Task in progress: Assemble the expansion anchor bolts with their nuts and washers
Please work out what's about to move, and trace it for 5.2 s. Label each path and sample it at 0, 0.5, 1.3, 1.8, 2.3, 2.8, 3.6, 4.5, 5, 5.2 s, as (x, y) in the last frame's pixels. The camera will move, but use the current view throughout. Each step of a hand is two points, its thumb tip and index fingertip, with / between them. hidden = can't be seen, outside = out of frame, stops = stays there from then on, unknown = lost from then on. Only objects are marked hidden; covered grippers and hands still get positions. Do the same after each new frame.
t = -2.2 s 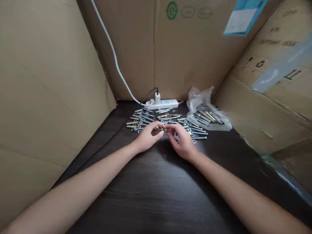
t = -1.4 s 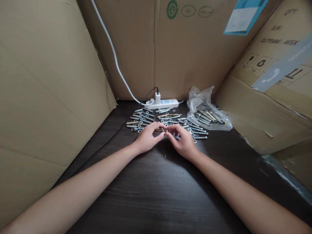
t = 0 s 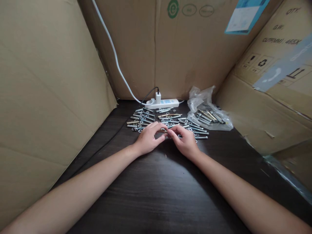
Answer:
left hand: (165, 135)/(168, 131) (165, 134)/(168, 130) (165, 134)/(168, 130) (165, 134)/(168, 131) (165, 136)/(168, 132) (165, 134)/(168, 130) (165, 136)/(169, 131) (164, 132)/(161, 141) (162, 125)/(160, 135) (164, 128)/(164, 138)
right hand: (169, 132)/(169, 134) (172, 132)/(169, 130) (172, 131)/(172, 136) (170, 133)/(169, 134) (169, 133)/(169, 135) (168, 134)/(168, 132) (169, 133)/(169, 136) (171, 132)/(173, 140) (167, 136)/(167, 131) (167, 136)/(167, 136)

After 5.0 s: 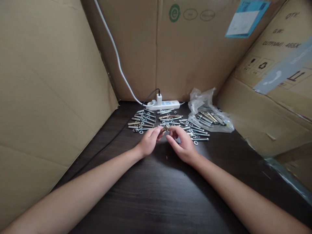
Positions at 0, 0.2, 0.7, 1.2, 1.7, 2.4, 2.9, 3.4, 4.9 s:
brass-colored expansion anchor bolt: (164, 131) (165, 133) (167, 130) (201, 112) (215, 117) (218, 118) stops
silver expansion anchor bolt: (200, 139) (200, 139) (200, 139) (200, 139) (200, 139) (198, 139) (186, 136) (181, 131) (176, 142)
left hand: (162, 126)/(161, 136) (165, 130)/(165, 139) (165, 131)/(170, 136) (169, 137)/(171, 138) (172, 142)/(172, 145) (168, 142)/(171, 137) (167, 144)/(173, 130) (168, 143)/(172, 126) (175, 154)/(179, 130)
right hand: (168, 137)/(168, 133) (168, 137)/(167, 137) (167, 137)/(168, 139) (198, 115)/(198, 113) (214, 118)/(213, 117) (206, 141)/(203, 141) (197, 138)/(196, 138) (189, 137)/(188, 136) (176, 146)/(175, 146)

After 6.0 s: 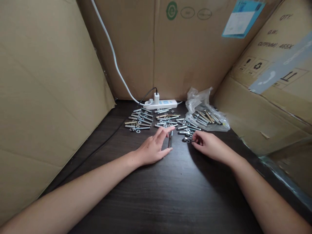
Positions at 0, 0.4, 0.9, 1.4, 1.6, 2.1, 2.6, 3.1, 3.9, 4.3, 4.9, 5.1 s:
silver expansion anchor bolt: (170, 139) (174, 143) (173, 143) (173, 146) (173, 146) (174, 147) (173, 149) (173, 149) (170, 142) (170, 142) (174, 148) (174, 146)
silver flat washer: (192, 141) (179, 136) (178, 135) (178, 139) (178, 139) (179, 139) (175, 141) (173, 142) (171, 136) (172, 136) (176, 142) (176, 141)
small spring washer: (188, 142) (188, 142) (188, 142) (188, 142) (188, 142) (188, 142) (188, 142) (188, 142) (188, 142) (187, 142) (181, 138) (179, 138)
left hand: (169, 150)/(174, 129) (171, 153)/(179, 133) (169, 152)/(179, 130) (169, 154)/(182, 135) (170, 155)/(181, 135) (171, 156)/(182, 137) (171, 158)/(181, 137) (171, 158)/(179, 139) (169, 152)/(174, 132) (170, 152)/(175, 132) (171, 156)/(181, 137) (172, 156)/(181, 135)
right hand: (193, 144)/(194, 143) (182, 137)/(178, 140) (180, 134)/(177, 139) (180, 136)/(177, 141) (179, 136)/(177, 142) (181, 135)/(180, 144) (174, 140)/(175, 142) (173, 144)/(171, 145) (192, 142)/(189, 143) (189, 144)/(188, 143) (185, 136)/(183, 138) (181, 137)/(178, 138)

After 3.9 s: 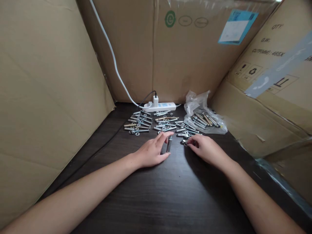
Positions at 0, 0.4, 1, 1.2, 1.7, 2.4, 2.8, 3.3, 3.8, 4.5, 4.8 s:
silver expansion anchor bolt: (169, 144) (169, 145) (173, 150) (173, 149) (174, 151) (173, 152) (173, 152) (171, 147) (172, 148) (174, 152) (176, 151)
silver flat washer: (170, 138) (171, 139) (175, 145) (175, 144) hidden hidden hidden (173, 142) (174, 143) hidden hidden
small spring washer: (186, 144) (186, 145) (180, 141) (178, 141) (176, 142) (176, 144) (175, 144) (173, 140) (174, 141) hidden hidden
left hand: (168, 154)/(173, 135) (168, 155)/(174, 135) (170, 159)/(180, 140) (171, 159)/(180, 138) (173, 162)/(180, 137) (171, 160)/(177, 144) (170, 160)/(178, 142) (169, 153)/(174, 139) (170, 154)/(176, 140) (172, 162)/(180, 144) (175, 162)/(181, 141)
right hand: (190, 145)/(188, 145) (187, 147)/(187, 146) (183, 139)/(182, 141) (180, 140)/(177, 141) (178, 143)/(177, 142) (178, 146)/(177, 145) (177, 146)/(176, 145) (188, 140)/(186, 140) (187, 143)/(184, 140) (180, 141)/(177, 140) (181, 139)/(178, 139)

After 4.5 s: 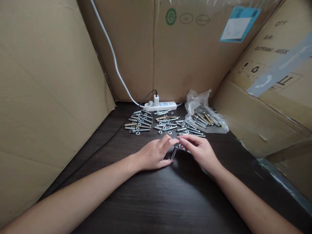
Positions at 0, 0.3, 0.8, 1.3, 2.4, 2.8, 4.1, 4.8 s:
silver expansion anchor bolt: (175, 151) (176, 150) (176, 150) (176, 152) (176, 156) (177, 156) (166, 135) (167, 136)
silver hex nut: (179, 140) (180, 138) (179, 138) (179, 141) (180, 146) (181, 146) hidden (168, 129)
left hand: (172, 161)/(180, 143) (175, 162)/(182, 140) (174, 161)/(183, 145) (173, 163)/(182, 147) (172, 164)/(183, 153) (173, 165)/(184, 154) (164, 141)/(170, 132) (166, 144)/(170, 135)
right hand: (181, 140)/(177, 139) (182, 138)/(179, 139) (182, 139)/(180, 139) (182, 142)/(180, 141) (181, 144)/(182, 149) (181, 142)/(186, 151) unknown

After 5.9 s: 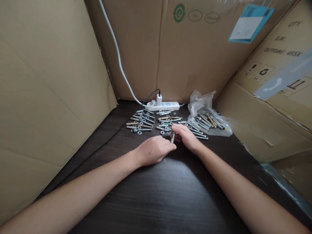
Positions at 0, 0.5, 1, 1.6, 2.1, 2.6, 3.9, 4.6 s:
silver expansion anchor bolt: (173, 137) (174, 134) (172, 134) (170, 135) (170, 133) (171, 132) stops
left hand: (171, 150)/(172, 151) (168, 142)/(167, 140) (169, 141)/(168, 148) (166, 141)/(159, 141) (169, 140)/(164, 143) (167, 138)/(164, 140) (166, 137)/(164, 137) (166, 134)/(163, 135)
right hand: (171, 128)/(176, 135) (176, 122)/(181, 131) (175, 123)/(181, 132) (174, 125)/(182, 135) (176, 123)/(182, 133) stops

